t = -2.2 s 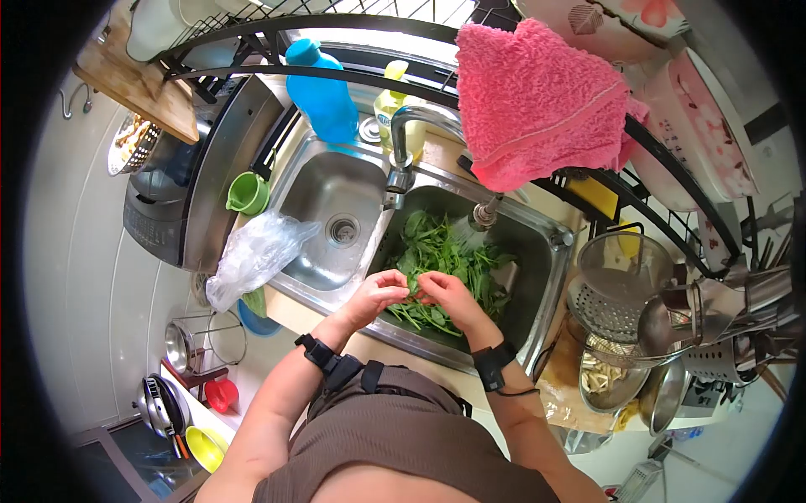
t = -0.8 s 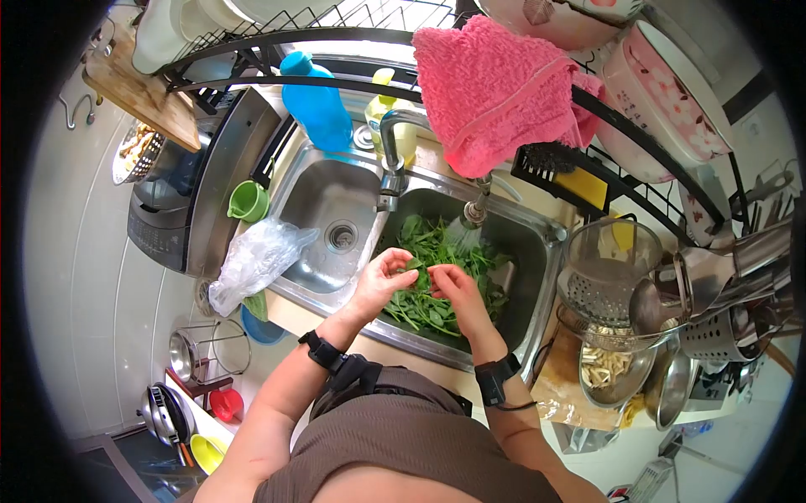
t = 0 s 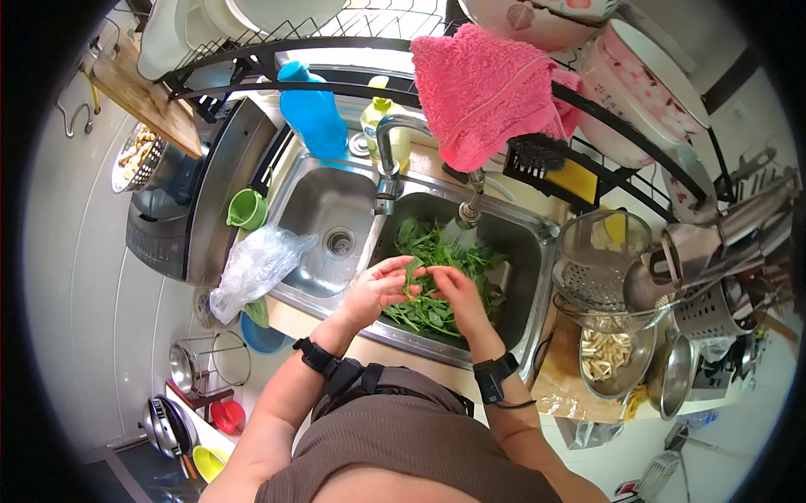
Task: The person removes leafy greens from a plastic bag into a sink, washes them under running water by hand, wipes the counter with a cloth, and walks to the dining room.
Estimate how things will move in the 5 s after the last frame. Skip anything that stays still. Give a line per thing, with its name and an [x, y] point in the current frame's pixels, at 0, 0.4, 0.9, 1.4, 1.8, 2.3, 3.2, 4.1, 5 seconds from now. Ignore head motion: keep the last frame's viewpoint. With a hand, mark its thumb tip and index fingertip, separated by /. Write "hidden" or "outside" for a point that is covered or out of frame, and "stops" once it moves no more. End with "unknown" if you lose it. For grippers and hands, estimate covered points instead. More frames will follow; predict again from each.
small leafy green sprig: [414, 272] [424, 276] [400, 285] [411, 296] [447, 293] [483, 322] [480, 326] [627, 448] hidden
left hand: [403, 273]/[409, 259] [407, 307]/[419, 272] [389, 270]/[406, 265] [393, 276]/[404, 264] [438, 294]/[446, 278] [473, 318]/[464, 320] [467, 304]/[471, 304] [428, 302]/[431, 300] [448, 274]/[450, 254]
right hand: [441, 271]/[433, 270] [437, 273]/[433, 273] [404, 303]/[404, 297] [423, 320]/[422, 314] [443, 317]/[452, 310] [498, 325]/[495, 326] [484, 333]/[481, 324] [631, 452]/[636, 449] [546, 424]/[548, 414]

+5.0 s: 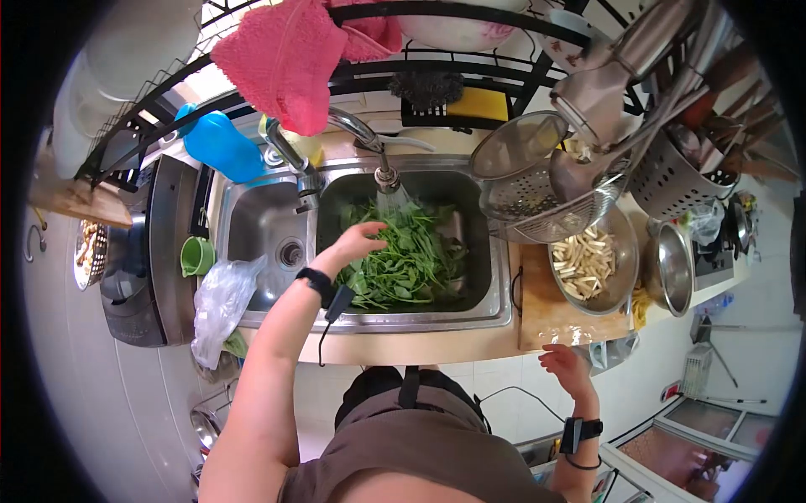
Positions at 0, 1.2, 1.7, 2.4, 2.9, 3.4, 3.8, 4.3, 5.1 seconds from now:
pile of leafy greens: [401, 262] [401, 262] [401, 262] [401, 262] [401, 262] [401, 262] [410, 253] [431, 246] [416, 243]
curved chrome faucet spout: [340, 118] [340, 118] [340, 118] [340, 118] [343, 121] [307, 149] [323, 134] stops
left hand: [388, 243]/[387, 224] [415, 295]/[414, 293] [390, 256]/[386, 231] [351, 247]/[343, 225] [388, 145]/[392, 142] [360, 239]/[342, 203] [400, 231]/[372, 222] [438, 217]/[428, 201] [416, 253]/[394, 225]
right hand: [546, 361]/[545, 350] [434, 298]/[431, 292] [538, 317]/[528, 313] [630, 345]/[634, 346] [578, 345]/[577, 343] [552, 339]/[553, 335] [550, 358]/[551, 355] [544, 357]/[544, 354] [536, 348]/[535, 345]

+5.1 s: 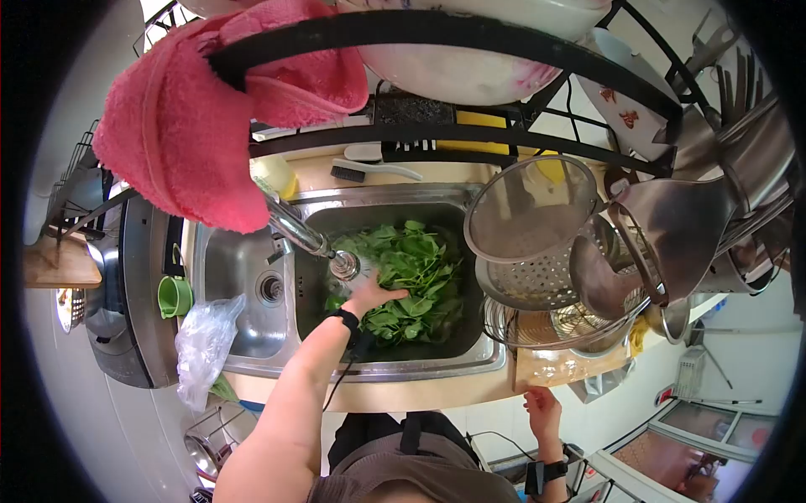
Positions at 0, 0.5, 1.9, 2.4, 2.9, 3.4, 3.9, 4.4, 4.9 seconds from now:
pile of leafy greens: [403, 280] [390, 290] [381, 298] [385, 287] [380, 293] [389, 283] [377, 309] [388, 284] [383, 283]
left hand: [403, 295]/[379, 261] [367, 294]/[366, 277] [325, 257]/[346, 264] [359, 298]/[350, 267] [345, 267]/[362, 271] [372, 283]/[362, 254] [349, 265]/[355, 270] [377, 315]/[373, 274] [355, 298]/[357, 277]
right hand: [531, 394]/[530, 390] [458, 336]/[456, 322] [419, 264]/[426, 260] [410, 292]/[405, 253] [388, 285]/[385, 271] [402, 279]/[420, 231] [373, 315]/[371, 300] [393, 285]/[405, 242] [390, 305]/[387, 272]

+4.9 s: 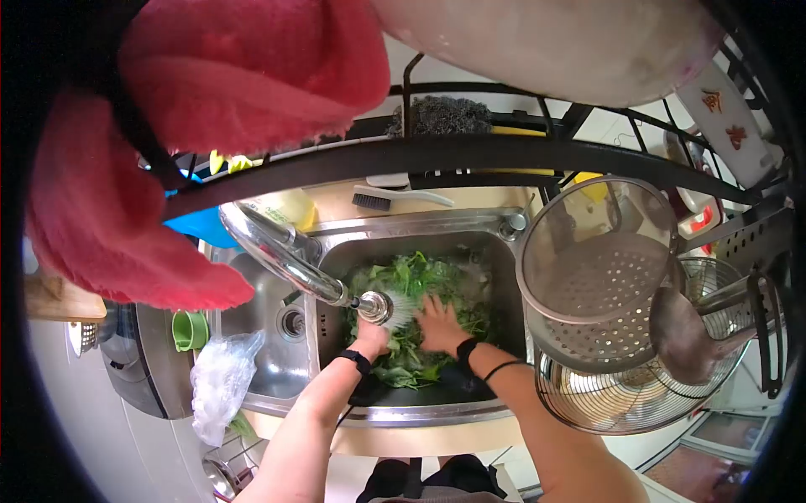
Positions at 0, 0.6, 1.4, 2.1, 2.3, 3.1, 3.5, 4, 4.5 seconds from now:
pile of leafy greens: [413, 317] [409, 331] [417, 314] [409, 320] [409, 324] [381, 355] [389, 331] [393, 319] [393, 334]
left hand: [383, 332]/[385, 310] [360, 320]/[369, 306] [399, 331]/[392, 308] [350, 374]/[354, 358] [343, 370]/[343, 365] [334, 374]/[329, 375] stops
right hand: [422, 343]/[418, 307] [454, 301]/[453, 300] [422, 351]/[418, 312] [411, 345]/[396, 309] [410, 319]/[414, 286] [397, 365]/[396, 336] [396, 321]/[397, 279] [396, 349]/[383, 321] [405, 347]/[389, 334]

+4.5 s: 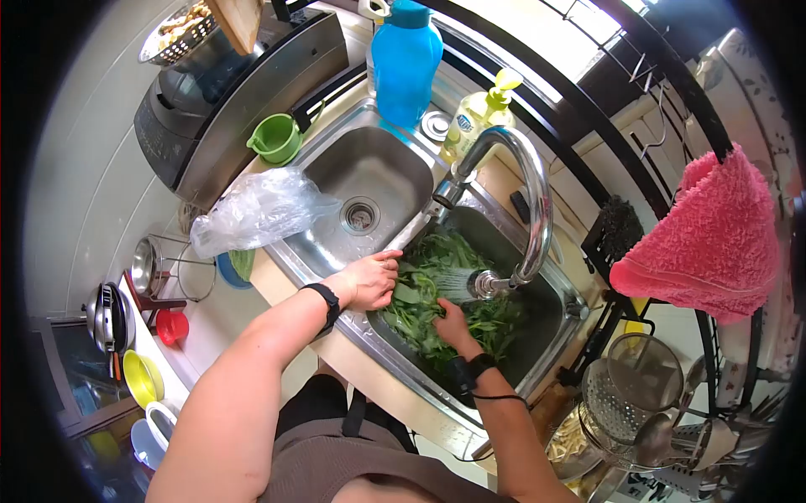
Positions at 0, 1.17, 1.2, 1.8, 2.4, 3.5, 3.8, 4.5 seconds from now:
right hand: [439, 318]/[437, 299] [424, 316]/[437, 295] [420, 316]/[430, 295] [432, 307]/[444, 277] [450, 302]/[451, 282] [455, 324]/[468, 308] [462, 330]/[466, 305] [496, 294]/[519, 280]

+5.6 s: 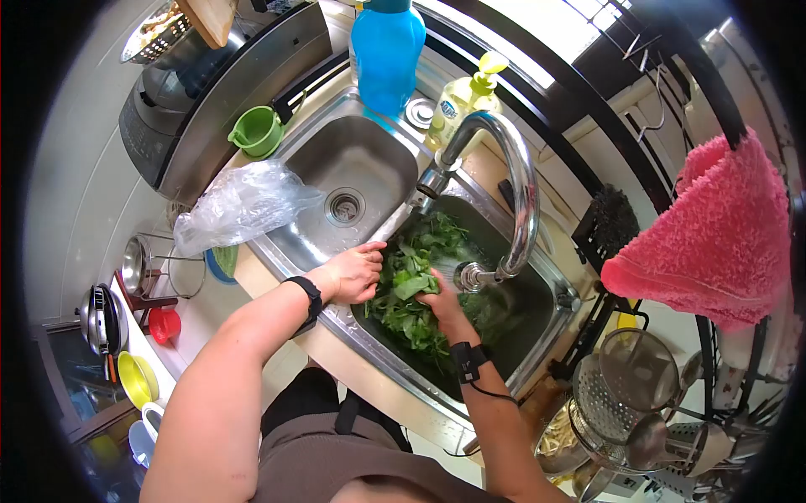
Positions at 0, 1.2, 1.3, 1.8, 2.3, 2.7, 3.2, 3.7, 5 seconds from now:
pile of leafy greens: [418, 287] [428, 285] [436, 287] [427, 291] [441, 289] [444, 285] [421, 286] [441, 297] [465, 307]
left hand: [374, 287]/[367, 284] [374, 286]/[368, 283] [374, 286]/[367, 282] [374, 288]/[368, 283] [374, 287]/[368, 282] [374, 286]/[367, 282] [377, 286]/[372, 280] [377, 286]/[369, 283] [444, 321]/[466, 280]
right hand: [415, 294]/[421, 268] [425, 305]/[434, 284] [426, 306]/[437, 294] [452, 297]/[459, 288] [392, 279]/[416, 242] [411, 301]/[419, 276] [421, 282]/[421, 260] [418, 321]/[456, 289] [470, 381]/[479, 375]

